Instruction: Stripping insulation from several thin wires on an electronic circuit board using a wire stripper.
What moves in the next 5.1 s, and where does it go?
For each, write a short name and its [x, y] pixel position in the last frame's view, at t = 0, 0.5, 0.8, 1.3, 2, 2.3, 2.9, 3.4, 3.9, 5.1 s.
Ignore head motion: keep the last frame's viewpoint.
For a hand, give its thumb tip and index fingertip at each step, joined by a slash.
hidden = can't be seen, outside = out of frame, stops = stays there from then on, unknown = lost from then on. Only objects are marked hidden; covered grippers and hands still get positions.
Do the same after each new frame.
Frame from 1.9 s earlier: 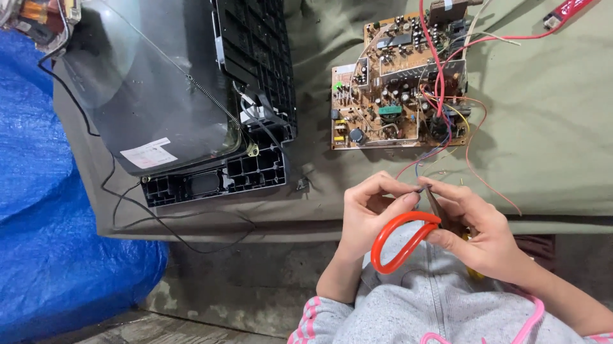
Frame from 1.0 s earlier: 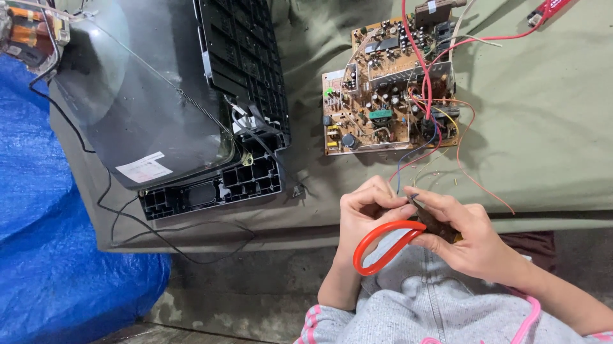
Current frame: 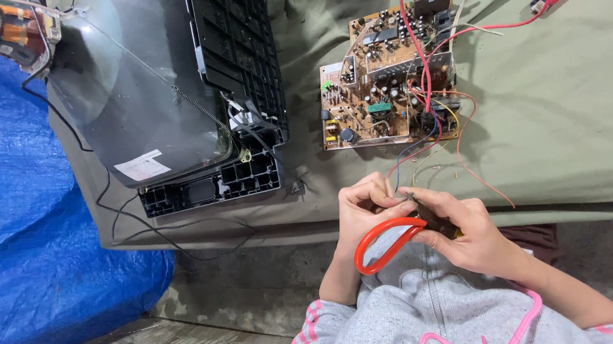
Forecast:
bunch of thin coloured wires: [398, 172] [398, 169] [402, 168] [404, 167] stops
left hand: [415, 205]/[393, 213] [415, 201]/[392, 210] [412, 197]/[403, 198] [418, 205]/[407, 199] [420, 204]/[410, 196] [421, 205]/[409, 202] [422, 209]/[399, 214] [414, 194]/[414, 184] [412, 195]/[418, 185] [416, 199]/[408, 201]
right hand: [413, 238]/[405, 191] [414, 231]/[408, 184] [416, 234]/[406, 184] [416, 233]/[407, 182] [418, 231]/[411, 174] [417, 234]/[409, 181] [420, 237]/[412, 188] [421, 235]/[418, 170] [419, 231]/[417, 169] [417, 234]/[416, 179]

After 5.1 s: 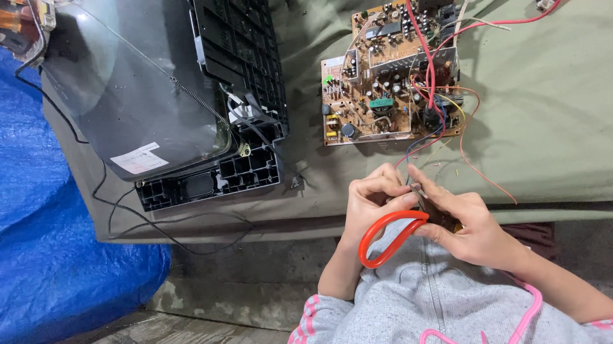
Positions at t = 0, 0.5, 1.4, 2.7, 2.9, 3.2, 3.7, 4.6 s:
left hand: [416, 196]/[408, 197] [416, 199]/[405, 203] [413, 189]/[427, 173] [420, 202]/[410, 199] [421, 202]/[410, 201] [418, 203]/[406, 205] [418, 203]/[401, 209] [414, 194]/[416, 186]
right hand: [417, 231]/[416, 175] [415, 233]/[416, 174] [423, 223]/[429, 158] [417, 230]/[417, 174] [417, 234]/[417, 179] [419, 234]/[414, 179] [417, 236]/[412, 183] [424, 227]/[417, 172]

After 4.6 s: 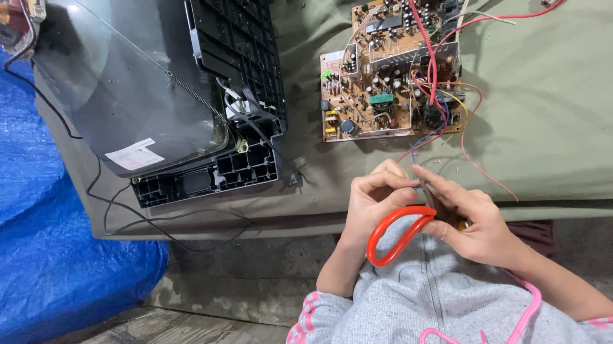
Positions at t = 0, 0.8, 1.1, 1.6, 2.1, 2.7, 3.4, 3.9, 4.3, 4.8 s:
left hand: [415, 192]/[416, 184] [419, 195]/[414, 183] [422, 199]/[406, 200] [422, 199]/[393, 211] [412, 192]/[410, 187] [406, 183]/[409, 179] [407, 189]/[407, 189] [412, 194]/[412, 188] [414, 196]/[408, 194] [416, 201]/[407, 204]
right hand: [423, 226]/[417, 169] [424, 224]/[422, 175] [419, 227]/[415, 178] [419, 228]/[415, 184] [426, 231]/[418, 176] [433, 227]/[426, 176] [417, 223]/[416, 170] [415, 224]/[423, 171] [415, 227]/[422, 174] [419, 232]/[419, 184]

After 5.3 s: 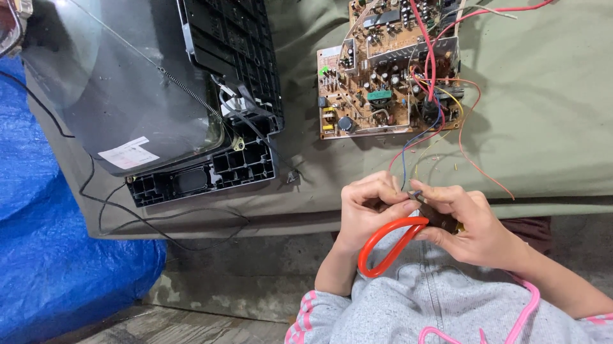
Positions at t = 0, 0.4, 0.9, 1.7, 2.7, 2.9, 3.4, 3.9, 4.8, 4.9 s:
scissors with red and yellow handles: [423, 224] [423, 225] [424, 223] [430, 226] [435, 220] [450, 221] [453, 220] [430, 220] [420, 220] [420, 222]
left hand: [417, 204]/[405, 206] [418, 206]/[403, 208] [420, 205]/[395, 213] [409, 206]/[407, 193] [409, 200]/[408, 193] [411, 192]/[411, 187] [405, 193]/[402, 196] [413, 195]/[410, 189] [418, 202]/[409, 200] [419, 206]/[408, 200]
right hand: [421, 236]/[421, 191] [421, 239]/[419, 193] [421, 237]/[415, 192] [427, 233]/[420, 185] [430, 226]/[430, 184] [458, 226]/[429, 179] [456, 227]/[425, 187] [426, 230]/[418, 175] [414, 226]/[411, 181] [413, 228]/[410, 182]

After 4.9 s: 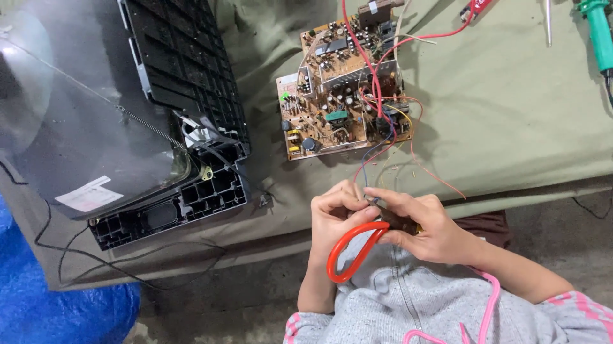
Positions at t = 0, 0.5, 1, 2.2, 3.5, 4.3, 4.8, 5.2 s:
scissors with red and yellow handles: [384, 228] [382, 229] [386, 226] [386, 232] [398, 258] [420, 261] [481, 202] [411, 235]
bunch of thin coloured wires: [365, 171] [361, 174] [362, 173] [368, 175] [360, 190] [353, 201] [368, 182] [371, 178]
left hand: [381, 213]/[372, 208] [378, 211]/[370, 210] [377, 210]/[371, 195] [382, 218]/[372, 217] [374, 231]/[355, 226] [372, 231]/[365, 230] [362, 208]/[359, 210] [381, 205]/[377, 202]
right hand: [379, 235]/[371, 192] [377, 235]/[367, 196] [381, 235]/[375, 186] [383, 240]/[375, 198] [401, 265]/[375, 212] [404, 251]/[378, 207] [484, 202]/[458, 131] [407, 241]/[385, 185]

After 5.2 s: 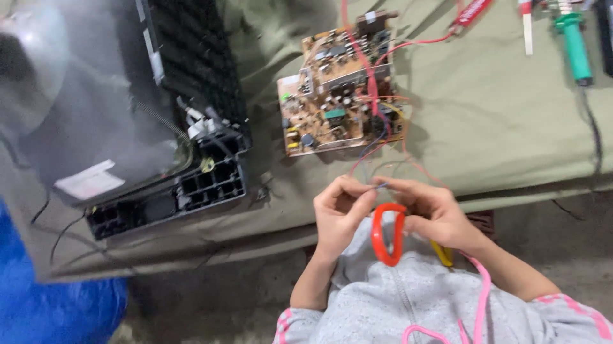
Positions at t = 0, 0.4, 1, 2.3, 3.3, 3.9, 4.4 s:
scissors with red and yellow handles: [400, 217] [396, 230] [459, 196] [394, 226] [399, 219] [400, 227] [392, 225]
bunch of thin coloured wires: [365, 166] [351, 170] [349, 170] [357, 177] [361, 173] [353, 169] [354, 172]
left hand: [374, 191]/[370, 189] [367, 197]/[362, 197] [356, 198]/[351, 200] [375, 221]/[378, 204] [381, 218]/[386, 204] [368, 196]/[369, 189] [375, 212]/[371, 194]
right hand: [396, 221]/[377, 171] [394, 237]/[376, 180] [444, 192]/[437, 150] [387, 236]/[391, 190] [399, 228]/[407, 192] [398, 237]/[396, 185] [389, 234]/[392, 188]

